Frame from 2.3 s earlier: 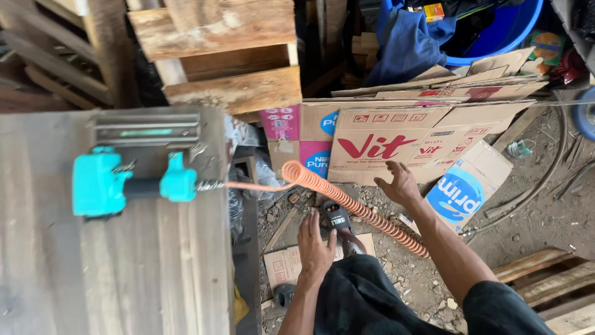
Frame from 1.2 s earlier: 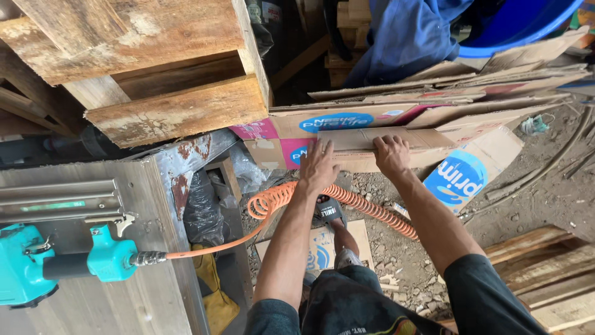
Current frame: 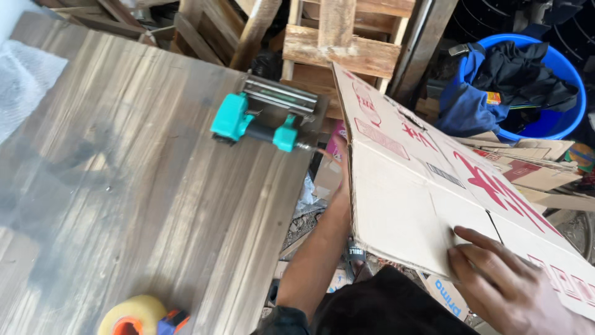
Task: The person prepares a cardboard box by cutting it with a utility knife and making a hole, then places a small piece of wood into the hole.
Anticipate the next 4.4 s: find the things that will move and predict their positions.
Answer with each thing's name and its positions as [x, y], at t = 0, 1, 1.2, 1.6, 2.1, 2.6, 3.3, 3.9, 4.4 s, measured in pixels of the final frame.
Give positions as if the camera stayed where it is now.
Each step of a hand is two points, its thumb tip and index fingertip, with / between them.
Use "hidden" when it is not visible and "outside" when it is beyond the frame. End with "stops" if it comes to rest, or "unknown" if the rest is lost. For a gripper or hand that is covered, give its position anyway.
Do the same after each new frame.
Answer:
brown cardboard box with red Vit logo: [442, 181] [254, 64] [261, 58] [260, 62] [261, 66] [257, 60] [234, 70] [224, 69] [333, 1]
left hand: [356, 149]/[389, 151] [222, 156]/[220, 135] [211, 141]/[207, 134] [194, 129]/[181, 135] [213, 149]/[204, 156] [219, 163]/[207, 160] [162, 180]/[159, 171] [179, 152]/[163, 147] [249, 112]/[221, 83]
right hand: [455, 275]/[451, 259] [288, 136]/[284, 135] [293, 136]/[284, 135] [293, 155]/[276, 136] [282, 149]/[271, 133] [283, 137]/[266, 114] [295, 109]/[283, 95] [302, 24]/[312, 45] outside

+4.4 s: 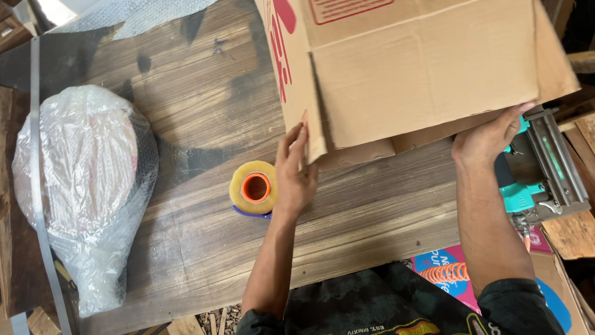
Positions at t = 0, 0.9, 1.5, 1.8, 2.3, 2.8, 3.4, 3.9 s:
brown cardboard box with red Vit logo: [409, 61] [407, 66] [388, 80] stops
blue and orange tape dispenser with tape roll: [256, 190] [256, 190] [255, 191] [252, 195] [170, 249] [55, 286] [22, 239] [47, 225]
left hand: [310, 161]/[302, 127] [324, 178]/[322, 150] [285, 232]/[260, 190] [271, 223]/[264, 202] [213, 256]/[194, 246] [108, 268]/[79, 277] [70, 225]/[32, 230] [65, 255]/[55, 262]
right hand: [531, 108]/[512, 83] [412, 147]/[422, 140] [314, 208]/[313, 192] [270, 226]/[258, 199] [225, 247]/[197, 235] [127, 271]/[108, 251] [180, 257]/[169, 231] [104, 257]/[86, 232]

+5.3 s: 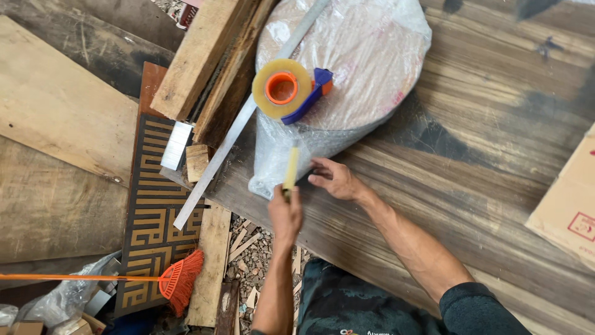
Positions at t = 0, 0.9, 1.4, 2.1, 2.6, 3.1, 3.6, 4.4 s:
brown cardboard box with red Vit logo: [569, 205] [569, 205] outside outside outside [561, 168] [571, 174] [566, 176]
yellow utility knife: [290, 171] outside outside outside [564, 219] [528, 250] [586, 255] [568, 243]
left hand: [297, 187]/[291, 187] [525, 222]/[500, 205] [528, 199]/[516, 203] [522, 210]/[504, 177] [549, 236]/[529, 198] [502, 227]/[488, 209] [547, 234]/[530, 199] [526, 252]/[508, 217]
right hand: [307, 179]/[312, 158] outside outside outside [552, 229]/[556, 227] [517, 261]/[517, 260] [576, 271]/[570, 263] [548, 254]/[540, 258]

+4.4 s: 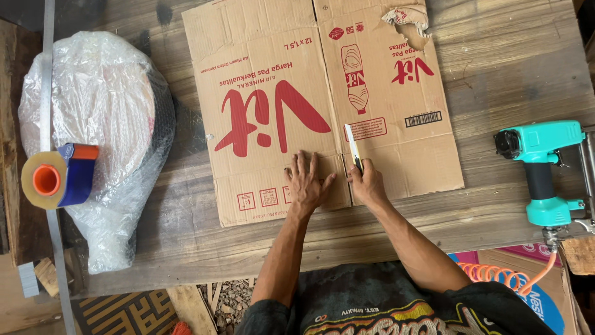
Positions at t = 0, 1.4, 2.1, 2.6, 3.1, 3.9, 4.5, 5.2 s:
brown cardboard box with red Vit logo: [321, 98] [328, 139] [318, 139] stops
yellow utility knife: [353, 149] [357, 135] [344, 108] [344, 99] [341, 88] [351, 94] [315, 91] [313, 97]
left hand: [335, 175]/[314, 154] [338, 170]/[324, 141] [338, 179]/[329, 152] [331, 133]/[320, 93] [329, 115]/[319, 69] [317, 101]/[308, 68] [307, 106]/[300, 78] [298, 84]/[301, 76]
right hand: [351, 165]/[352, 171] [353, 154]/[356, 153] [345, 125]/[349, 119] [345, 117]/[347, 111] [341, 106]/[344, 101] [352, 113]/[351, 107] [328, 113]/[322, 97] [323, 121]/[316, 105]

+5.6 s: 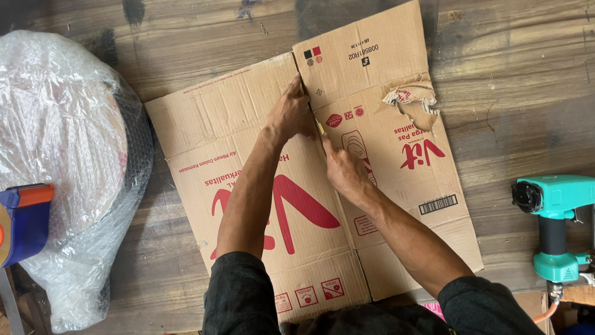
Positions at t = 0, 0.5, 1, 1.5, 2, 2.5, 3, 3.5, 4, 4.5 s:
yellow utility knife: [322, 130] [321, 131] [327, 152] [336, 173] [338, 188] [340, 181] [338, 178] [341, 186] [347, 205] [355, 228]
left hand: [316, 138]/[308, 104] [323, 183]/[311, 141] [325, 191]/[311, 141] [306, 180]/[315, 146] [333, 190]/[315, 152] [343, 239]/[328, 192] [335, 235]/[332, 194] [338, 236]/[329, 185] [343, 236]/[328, 185] [340, 229]/[328, 182]
right hand: [333, 161]/[324, 139] [330, 161]/[325, 140] [342, 184]/[333, 159] [352, 206]/[341, 180] [351, 222]/[342, 197] [350, 206]/[351, 195] [346, 205]/[350, 199] [346, 214]/[352, 203] [357, 233]/[359, 226] [364, 255]/[364, 247]

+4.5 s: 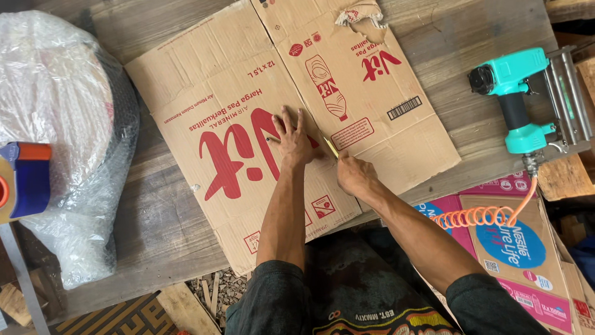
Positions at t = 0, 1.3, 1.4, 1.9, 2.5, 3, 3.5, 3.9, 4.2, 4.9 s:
yellow utility knife: [332, 148] [360, 193] [362, 186] [339, 124] [306, 90] [301, 82] [301, 86] [303, 91] [306, 100] [318, 118]
left hand: [320, 155]/[300, 112] [325, 159]/[300, 110] [327, 159]/[300, 109] [315, 151]/[299, 101] [317, 148]/[289, 91] [311, 148]/[291, 91] [301, 110]/[289, 84] [305, 102]/[289, 82] [303, 115]/[289, 87] [295, 125]/[289, 84]
right hand: [345, 169]/[345, 166] [366, 210]/[375, 211] [365, 204]/[375, 207] [345, 142]/[349, 147] [312, 105]/[319, 109] [303, 90]/[316, 105] [306, 97]/[316, 107] [307, 99]/[319, 112] [310, 108]/[322, 120] [326, 130]/[331, 136]

